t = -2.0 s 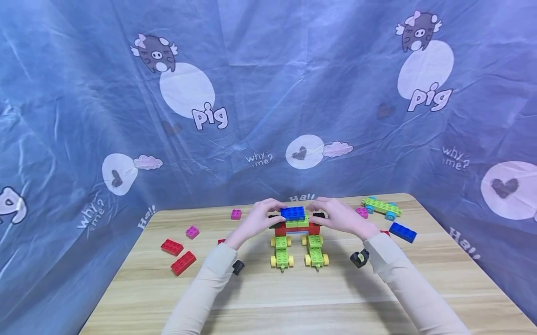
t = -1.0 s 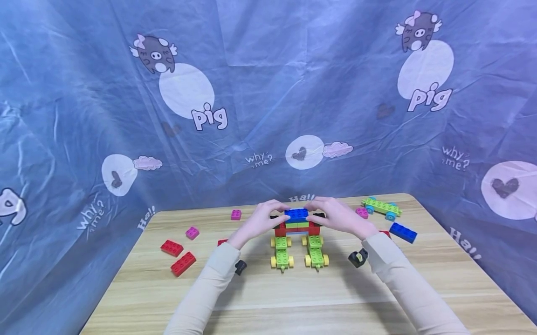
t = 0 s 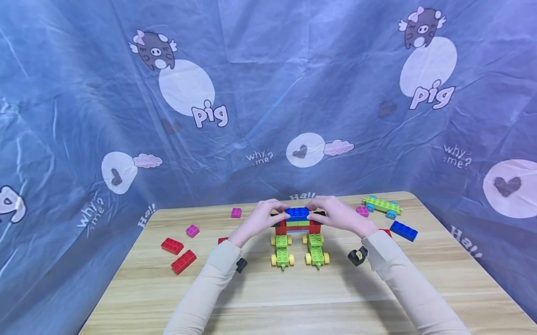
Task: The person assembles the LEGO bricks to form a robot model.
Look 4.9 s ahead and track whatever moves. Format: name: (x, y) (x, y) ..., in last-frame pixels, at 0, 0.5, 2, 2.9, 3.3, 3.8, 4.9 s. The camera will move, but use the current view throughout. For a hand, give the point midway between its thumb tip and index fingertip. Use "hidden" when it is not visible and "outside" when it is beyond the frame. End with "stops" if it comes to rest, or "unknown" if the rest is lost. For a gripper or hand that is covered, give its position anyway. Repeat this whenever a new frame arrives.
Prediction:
right hand: (312, 217) (311, 217) (316, 214) (375, 211) (405, 221) (417, 232) (423, 232)

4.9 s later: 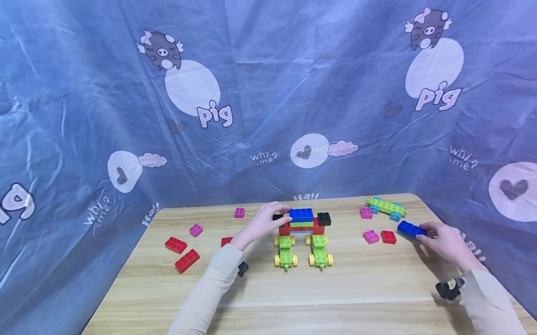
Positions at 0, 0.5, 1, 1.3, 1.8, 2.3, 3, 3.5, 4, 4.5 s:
blue 2x4 brick: (411, 230) (402, 220) (384, 213) (371, 211) (351, 208) (335, 206) (317, 207) (309, 210) (303, 210) (301, 210)
right hand: (427, 234) (417, 224) (400, 218) (387, 215) (367, 212) (349, 209) (330, 211) (323, 212) (318, 211) (315, 210)

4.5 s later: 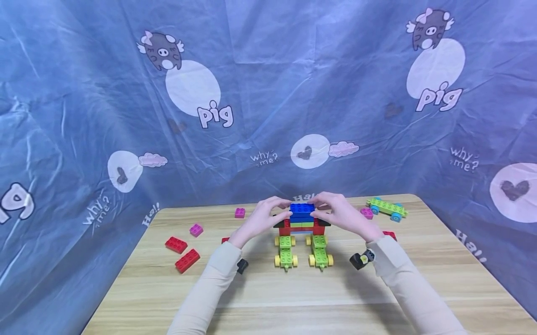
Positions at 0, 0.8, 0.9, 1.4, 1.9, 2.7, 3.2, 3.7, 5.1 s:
left hand: (297, 211) (298, 212) (298, 212) (298, 212) (298, 213) (298, 213) (298, 213) (291, 214) (245, 231)

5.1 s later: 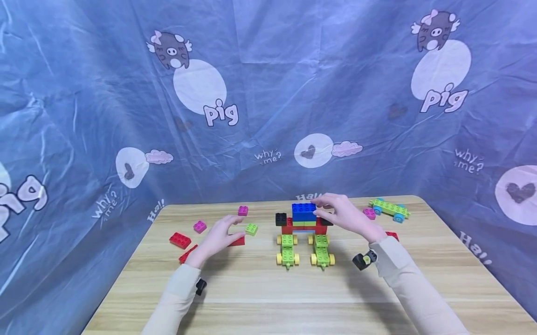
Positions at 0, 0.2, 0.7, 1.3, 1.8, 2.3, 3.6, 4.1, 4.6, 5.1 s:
red 2x4 brick: (237, 241) (237, 241) (233, 239) (234, 239) (234, 239) (236, 229) (266, 203) (280, 199) (289, 201) (292, 201)
left hand: (248, 228) (243, 231) (237, 240) (237, 242) (237, 241) (237, 231) (267, 205) (282, 203) (292, 204) (294, 205)

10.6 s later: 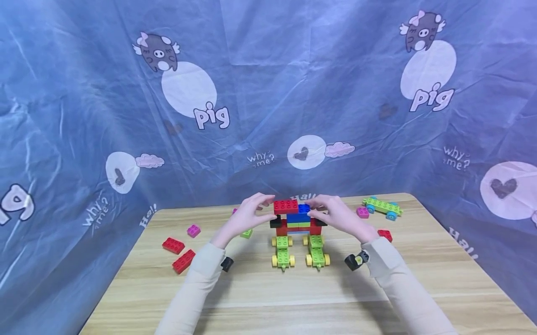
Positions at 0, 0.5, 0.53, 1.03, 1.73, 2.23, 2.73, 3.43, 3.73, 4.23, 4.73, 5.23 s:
red 2x4 brick: (173, 245) (173, 245) (173, 245) (173, 245) (173, 245) (174, 247) (174, 249) (176, 231) (192, 220) (217, 213) (236, 207) (260, 200)
left hand: (281, 209) (251, 223) (249, 223) (206, 225) (178, 245) (173, 248) (170, 253) (174, 234) (188, 223) (213, 215) (232, 209) (257, 201)

